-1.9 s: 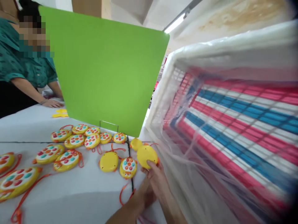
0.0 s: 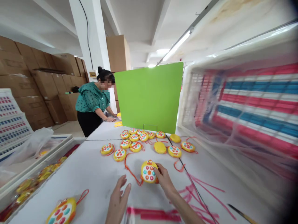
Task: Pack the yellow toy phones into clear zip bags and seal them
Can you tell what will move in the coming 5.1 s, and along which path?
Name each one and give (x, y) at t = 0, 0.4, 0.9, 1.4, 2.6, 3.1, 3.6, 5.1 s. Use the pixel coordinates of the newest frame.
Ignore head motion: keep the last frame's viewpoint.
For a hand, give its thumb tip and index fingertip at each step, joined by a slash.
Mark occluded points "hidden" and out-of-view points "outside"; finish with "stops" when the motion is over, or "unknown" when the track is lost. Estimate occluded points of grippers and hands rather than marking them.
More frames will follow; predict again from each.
yellow toy phone: (149, 172) (141, 179) stops
yellow toy phone: (175, 138) (175, 138) (175, 138) (175, 138) (175, 138) (162, 140) (181, 141) (141, 207)
yellow toy phone: (161, 134) (161, 134) (161, 134) (161, 134) (155, 142) stops
yellow toy phone: (133, 131) (133, 131) (131, 130) (127, 135) stops
yellow toy phone: (134, 138) (134, 138) (134, 138) (137, 144) (136, 152) stops
yellow toy phone: (125, 134) (125, 134) (125, 134) (126, 144) stops
yellow toy phone: (136, 147) (136, 147) (136, 147) (138, 152) (141, 164) stops
yellow toy phone: (125, 144) (125, 144) (125, 144) (124, 155) (122, 159) stops
yellow toy phone: (120, 154) (120, 154) (120, 154) (118, 165) hidden hidden (116, 174) (116, 174)
yellow toy phone: (107, 149) (107, 149) (112, 149) (113, 151) hidden hidden (118, 150) (117, 154)
thin wooden-handled tool: (243, 215) hidden hidden hidden hidden hidden hidden (246, 220)
left hand: (129, 183)/(126, 176) (111, 155)/(106, 151) (114, 149)/(110, 146) (115, 149)/(111, 146) unknown
right hand: (153, 167)/(151, 166) (147, 155)/(145, 153) (128, 132)/(130, 129) (124, 143)/(125, 139) (152, 135)/(153, 133) (161, 142)/(161, 135) (177, 141)/(174, 135) (239, 216)/(237, 213)

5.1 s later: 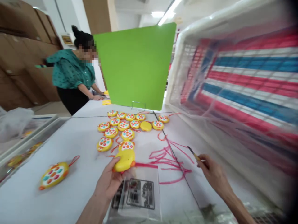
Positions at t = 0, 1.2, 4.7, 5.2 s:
yellow toy phone: (124, 162) (106, 149) (102, 154) (105, 153)
thin wooden-handled tool: (199, 161) (118, 148) hidden hidden
left hand: (121, 157)/(122, 153) (105, 147)/(102, 140) (99, 150)/(95, 148) (100, 151)/(98, 149)
right hand: (196, 159)/(195, 158) (120, 147)/(118, 152) unknown

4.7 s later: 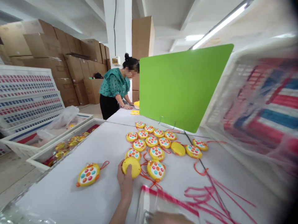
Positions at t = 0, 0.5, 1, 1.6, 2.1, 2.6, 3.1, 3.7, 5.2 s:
yellow toy phone: (131, 167) (133, 167) (136, 168) (143, 174) (145, 176) stops
left hand: (130, 162)/(126, 158) (131, 164)/(128, 160) (133, 163)/(132, 159) (136, 164)/(138, 162) (138, 167)/(138, 166) stops

